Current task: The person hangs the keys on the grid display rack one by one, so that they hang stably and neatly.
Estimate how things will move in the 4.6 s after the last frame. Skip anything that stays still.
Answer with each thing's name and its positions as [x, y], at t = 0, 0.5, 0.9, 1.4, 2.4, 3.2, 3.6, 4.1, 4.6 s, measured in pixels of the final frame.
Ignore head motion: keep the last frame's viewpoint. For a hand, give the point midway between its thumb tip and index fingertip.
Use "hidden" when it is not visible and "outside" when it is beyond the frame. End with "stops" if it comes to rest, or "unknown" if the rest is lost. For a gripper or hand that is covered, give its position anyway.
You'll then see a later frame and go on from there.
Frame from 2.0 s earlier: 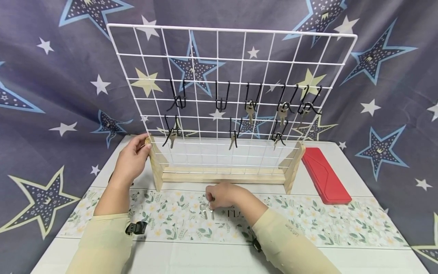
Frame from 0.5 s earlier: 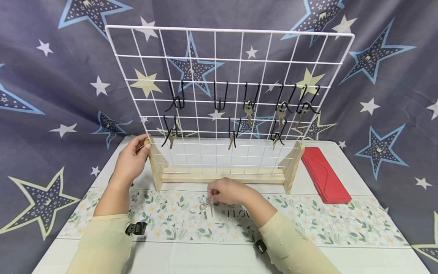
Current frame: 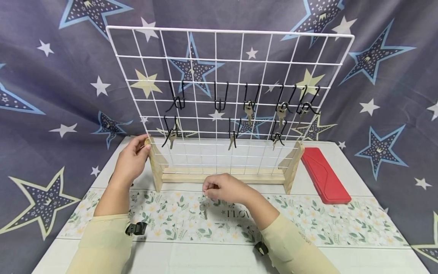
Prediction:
silver key on a small ring: [205, 202] [201, 199] [199, 194] [204, 185] [216, 141] [216, 125] [215, 123] [217, 121] [216, 119]
right hand: [201, 193] [196, 189] [196, 184] [204, 174] [219, 134] [219, 116] [218, 114] [218, 112] [217, 110]

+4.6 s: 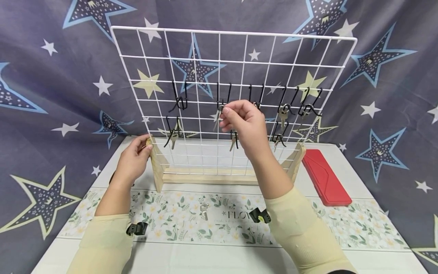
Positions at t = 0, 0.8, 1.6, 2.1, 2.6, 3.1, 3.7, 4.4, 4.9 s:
right hand: [220, 111] [221, 107] [222, 106] [217, 118] [217, 133] [217, 148] [209, 172] [205, 188] [206, 196]

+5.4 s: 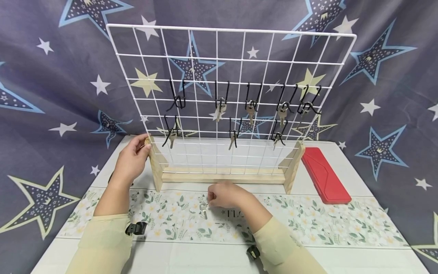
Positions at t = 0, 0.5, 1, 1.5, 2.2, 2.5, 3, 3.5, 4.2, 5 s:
silver key on a small ring: [204, 209] [204, 209] [204, 209] [205, 208] [205, 202] [201, 196] [198, 188] [198, 178] [195, 166] [187, 151]
right hand: [206, 203] [205, 202] [204, 202] [203, 201] [202, 194] [199, 189] [197, 181] [196, 170] [194, 158] [187, 142]

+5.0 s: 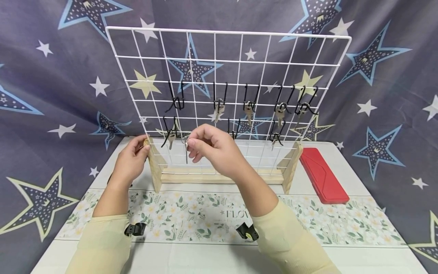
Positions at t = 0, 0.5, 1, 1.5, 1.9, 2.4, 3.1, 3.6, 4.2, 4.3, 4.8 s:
silver key on a small ring: [186, 151] [180, 142] [173, 132] [168, 124] [170, 122] [171, 120] [176, 113] [177, 111] stops
right hand: [186, 143] [179, 133] [171, 122] [167, 115] [169, 113] [171, 110] [175, 104] [176, 101] [175, 110] [175, 115] [186, 146]

